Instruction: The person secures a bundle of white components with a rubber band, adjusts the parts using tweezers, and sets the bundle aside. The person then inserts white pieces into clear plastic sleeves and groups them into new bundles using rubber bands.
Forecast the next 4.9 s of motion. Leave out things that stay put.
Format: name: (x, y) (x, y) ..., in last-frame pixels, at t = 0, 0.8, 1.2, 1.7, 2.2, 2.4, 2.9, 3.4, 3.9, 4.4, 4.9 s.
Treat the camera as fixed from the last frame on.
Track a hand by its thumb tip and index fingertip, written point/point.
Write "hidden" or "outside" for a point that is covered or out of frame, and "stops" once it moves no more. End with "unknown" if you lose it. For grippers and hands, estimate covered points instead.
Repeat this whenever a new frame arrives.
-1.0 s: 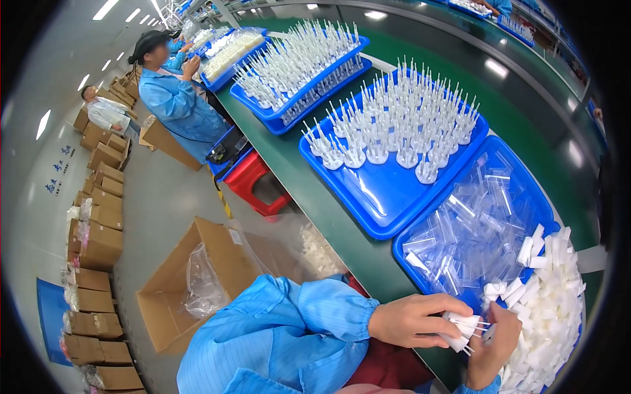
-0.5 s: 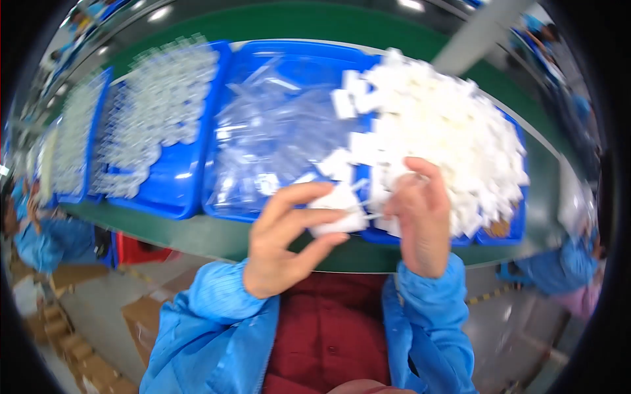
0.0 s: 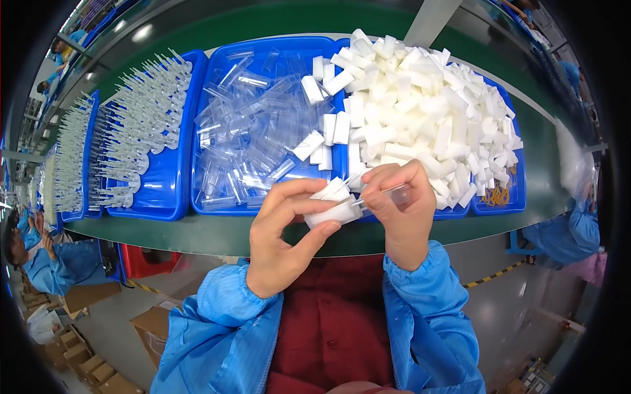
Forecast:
white pronged holder with foam pieces: (333, 204) (333, 206) (338, 204) (326, 211) (302, 219) (296, 206) (308, 198) (323, 199) (325, 198) (325, 199) (332, 191)
clear plastic sleeve: (386, 197) (369, 205) (371, 202) (349, 223) (306, 231) hidden hidden hidden hidden hidden hidden
clear plastic sleeve: hidden hidden hidden hidden hidden hidden hidden (368, 185) (375, 180) (361, 200) (368, 193)
left hand: (335, 225)/(330, 205) (333, 222)/(335, 206) (328, 233)/(330, 205) (319, 246)/(306, 202) (302, 249)/(299, 218) (300, 232)/(292, 211) (314, 227)/(309, 204) (326, 224)/(321, 199) (324, 220)/(322, 199) (319, 217)/(319, 200) (332, 210)/(333, 190)
right hand: (359, 196)/(390, 179) (346, 206)/(376, 189) (349, 202)/(372, 181) (322, 243)/(350, 210) (325, 244)/(326, 204) (338, 144)/(319, 110) (384, 135)/(371, 98) (379, 186)/(377, 146) (377, 185)/(379, 145) (352, 205)/(357, 181) (358, 204)/(362, 183)

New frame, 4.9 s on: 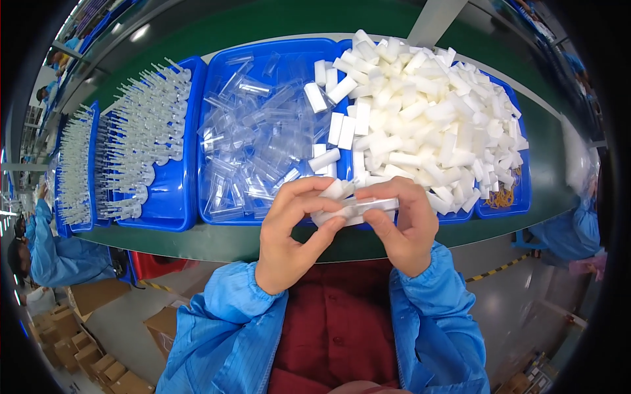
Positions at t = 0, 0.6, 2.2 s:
white pronged holder with foam pieces: (337, 204) (348, 197) (321, 197)
left hand: (338, 222)/(339, 203) (330, 227)/(325, 199) (321, 218)/(319, 195)
right hand: (363, 216)/(367, 197) (376, 202)/(382, 174) (374, 163)/(380, 146)

